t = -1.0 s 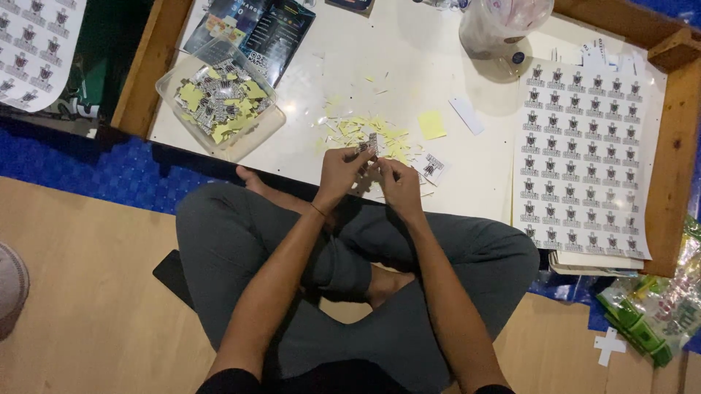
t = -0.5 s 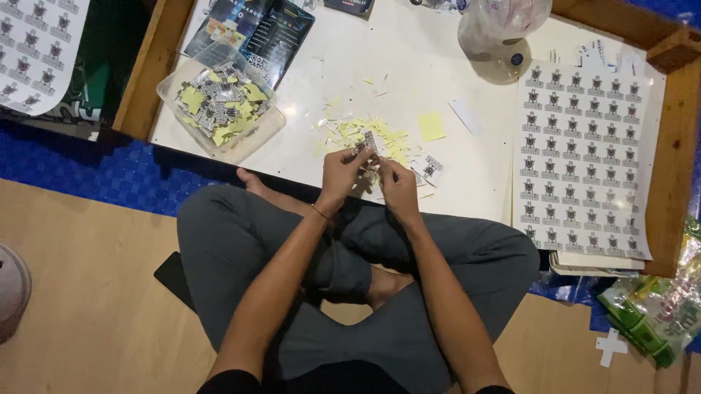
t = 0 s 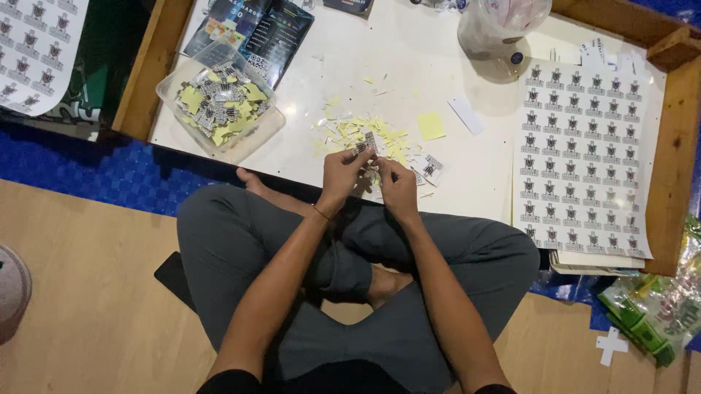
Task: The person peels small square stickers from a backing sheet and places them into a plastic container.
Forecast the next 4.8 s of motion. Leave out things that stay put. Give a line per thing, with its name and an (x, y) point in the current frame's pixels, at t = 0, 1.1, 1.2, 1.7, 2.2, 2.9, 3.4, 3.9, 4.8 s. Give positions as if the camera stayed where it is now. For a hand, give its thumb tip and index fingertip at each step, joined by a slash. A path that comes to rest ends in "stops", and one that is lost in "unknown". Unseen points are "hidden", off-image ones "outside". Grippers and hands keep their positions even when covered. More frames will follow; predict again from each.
small dark snips: (384, 166) (403, 161) (399, 162) (389, 163) stops
left hand: (374, 149)/(372, 162) (380, 162)/(377, 163) (377, 155)/(376, 155) (373, 149)/(371, 149) (375, 149)/(375, 151) stops
right hand: (380, 155)/(371, 169) (389, 156)/(387, 159) (388, 159)/(387, 160) (389, 155)/(374, 163) (387, 156)/(377, 171) (385, 157)/(371, 171) (386, 157)/(377, 181) (388, 156)/(376, 178) (387, 157)/(377, 169)

